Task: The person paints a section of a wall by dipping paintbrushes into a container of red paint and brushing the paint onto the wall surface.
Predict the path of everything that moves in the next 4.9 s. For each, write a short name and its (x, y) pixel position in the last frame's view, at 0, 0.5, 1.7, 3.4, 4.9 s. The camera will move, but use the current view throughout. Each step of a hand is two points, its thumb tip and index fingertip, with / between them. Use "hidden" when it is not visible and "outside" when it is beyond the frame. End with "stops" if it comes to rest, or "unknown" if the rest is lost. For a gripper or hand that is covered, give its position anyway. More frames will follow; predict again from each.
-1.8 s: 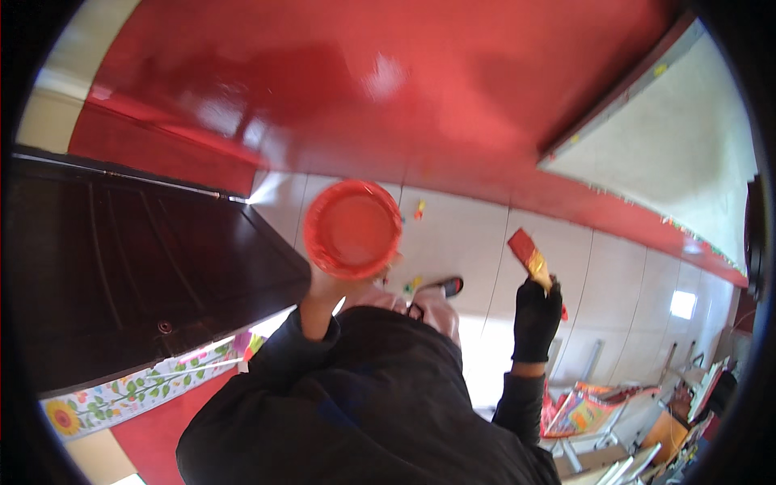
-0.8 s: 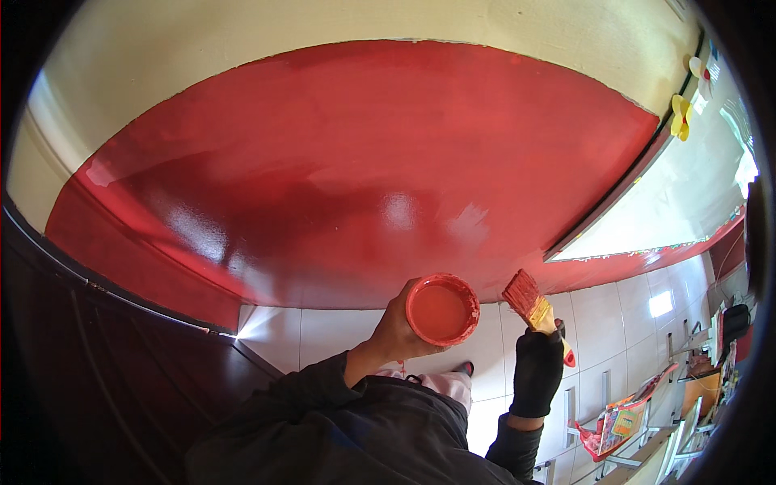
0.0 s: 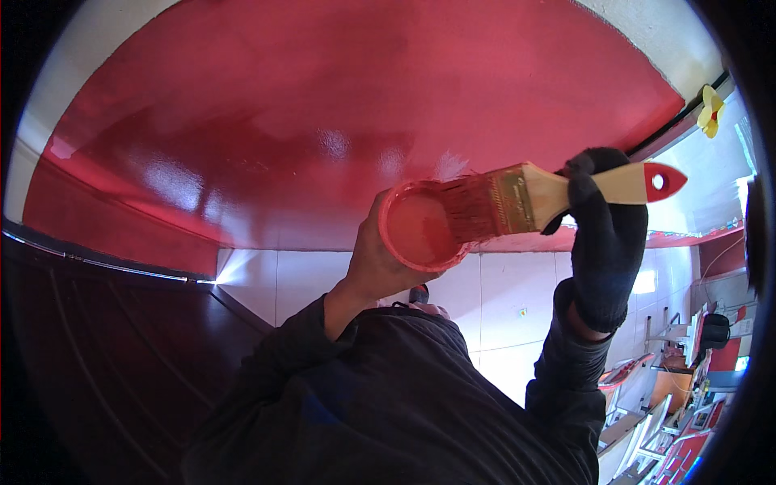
small tub of red paint: (424, 227) (435, 239) (428, 219) (483, 190) (465, 194)
wooden paintbrush with red-tipped handle: (552, 195) (505, 203) (507, 213) (654, 143) (652, 135)
left hand: (451, 273)/(417, 188) (455, 288)/(431, 199) (451, 265)/(440, 195) (504, 231)/(501, 183) (482, 236)/(486, 177)
right hand: (579, 179)/(574, 163) (496, 198)/(503, 180) (538, 213)/(519, 207) (656, 169)/(657, 155) (653, 156)/(655, 146)

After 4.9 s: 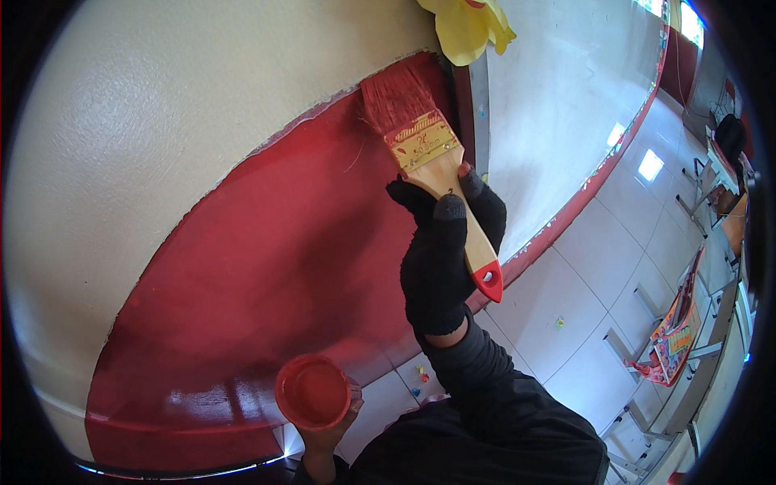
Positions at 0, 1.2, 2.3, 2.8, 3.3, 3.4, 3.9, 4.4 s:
small tub of red paint: (313, 392) (308, 393) (303, 399) (302, 400) (301, 400) (300, 402) (295, 405) (291, 408)
wooden paintbrush with red-tipped handle: (435, 172) (423, 179) (389, 200) (427, 199) (408, 216) (414, 203) (365, 222) (343, 232)
left hand: (362, 402)/(320, 368) (357, 405)/(312, 368) (352, 410)/(303, 375) (352, 416)/(306, 376) (352, 416)/(307, 378) (348, 414)/(302, 379) (344, 416)/(297, 381) (341, 421)/(293, 383)
right hand: (453, 210)/(460, 173) (442, 215)/(451, 171) (401, 243)/(421, 202) (439, 245)/(463, 205) (411, 256)/(445, 226) (412, 244)/(445, 210) (376, 261)/(397, 229) (358, 271)/(379, 234)

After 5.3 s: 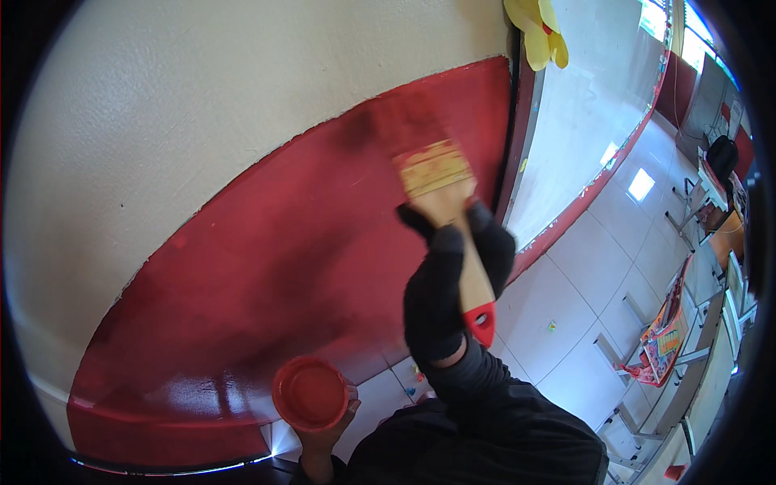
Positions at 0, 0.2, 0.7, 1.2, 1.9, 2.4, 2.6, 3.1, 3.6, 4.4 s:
wooden paintbrush with red-tipped handle: (444, 200) (504, 160) (514, 158) (522, 148) (514, 154) (512, 140) (512, 137) (519, 195) (493, 170) (493, 123)
right hand: (449, 237)/(473, 212) (510, 186)/(529, 168) (529, 183)/(534, 163) (540, 173)/(539, 156) (523, 176)/(530, 156) (505, 154)/(525, 136) (521, 157)/(529, 136) (515, 215)/(529, 191) (481, 177)/(487, 152) (486, 128)/(490, 103)

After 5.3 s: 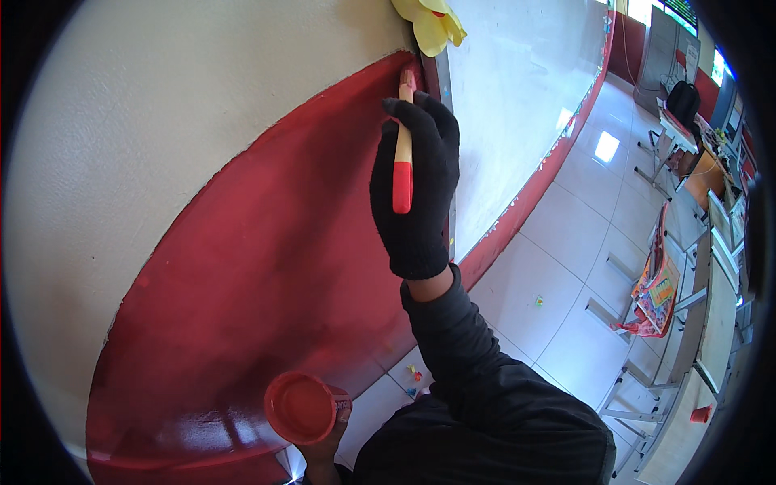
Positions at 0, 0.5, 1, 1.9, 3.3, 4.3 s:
wooden paintbrush with red-tipped handle: (405, 127) (413, 150) (406, 124) (407, 135) (403, 179) (323, 240)
left hand: (350, 413)/(298, 389) (355, 412)/(298, 385) (354, 413)/(300, 387) (353, 414)/(294, 389) (357, 417)/(298, 392) (361, 420)/(313, 394)
right hand: (399, 131)/(398, 111) (404, 156)/(402, 140) (402, 128)/(399, 111) (396, 140)/(395, 127) (402, 185)/(401, 173) (328, 265)/(307, 248)

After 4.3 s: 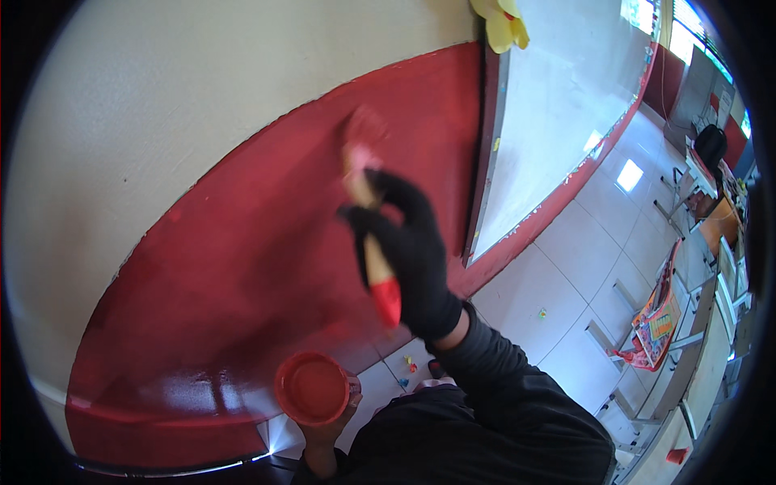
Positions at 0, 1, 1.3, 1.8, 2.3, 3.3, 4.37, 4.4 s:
small tub of red paint: (312, 389) (302, 402) (300, 407) (306, 406) (287, 405) (281, 416) (270, 406) (269, 404)
wooden paintbrush with red-tipped handle: (367, 204) (321, 298) (376, 210) (361, 327) (238, 386) (236, 384) (298, 355) (298, 353)
left hand: (363, 397)/(321, 363) (348, 412)/(296, 382) (346, 417)/(286, 389) (346, 418)/(289, 391) (327, 418)/(261, 387) (320, 429)/(254, 399) (314, 417)/(256, 388) (312, 416)/(254, 388)
right hand: (366, 230)/(351, 209) (340, 327)/(311, 317) (385, 238)/(364, 224) (369, 335)/(361, 325) (225, 379)/(220, 355) (219, 376)/(220, 359) (308, 334)/(299, 333) (309, 334)/(299, 332)

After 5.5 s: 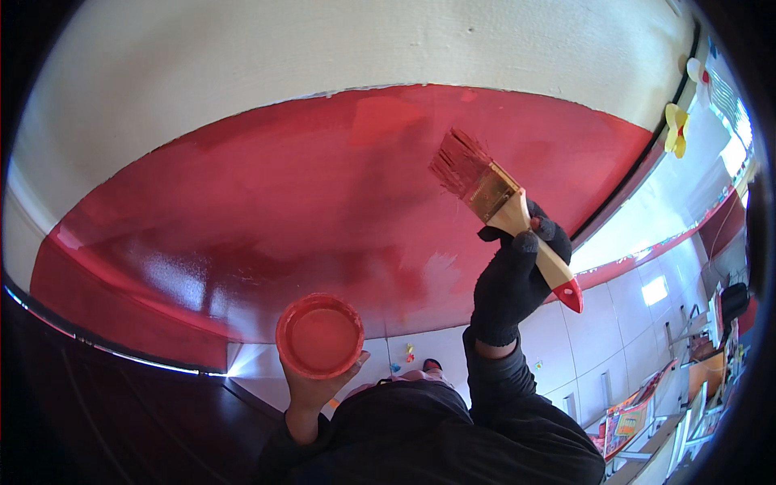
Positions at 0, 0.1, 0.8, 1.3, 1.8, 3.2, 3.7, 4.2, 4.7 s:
small tub of red paint: (320, 337) (317, 337) (316, 345) (308, 351) (307, 353) (299, 361) (293, 363) (301, 360) (301, 359)
wooden paintbrush with red-tipped handle: (509, 216) (518, 216) (483, 196) (395, 204) (418, 187) (363, 192) (354, 197) (404, 188) (409, 190)
left hand: (365, 364)/(314, 316) (364, 362)/(308, 317) (362, 368)/(300, 325) (354, 372)/(294, 331) (357, 374)/(294, 331) (348, 381)/(285, 339) (345, 381)/(280, 344) (351, 378)/(285, 339) (350, 380)/(286, 339)
right hand: (532, 238)/(540, 221) (545, 241)/(549, 223) (447, 215)/(485, 219) (375, 226)/(392, 217) (386, 206)/(398, 195) (334, 214)/(345, 205) (326, 224)/(333, 215) (373, 208)/(386, 201) (385, 209)/(395, 201)

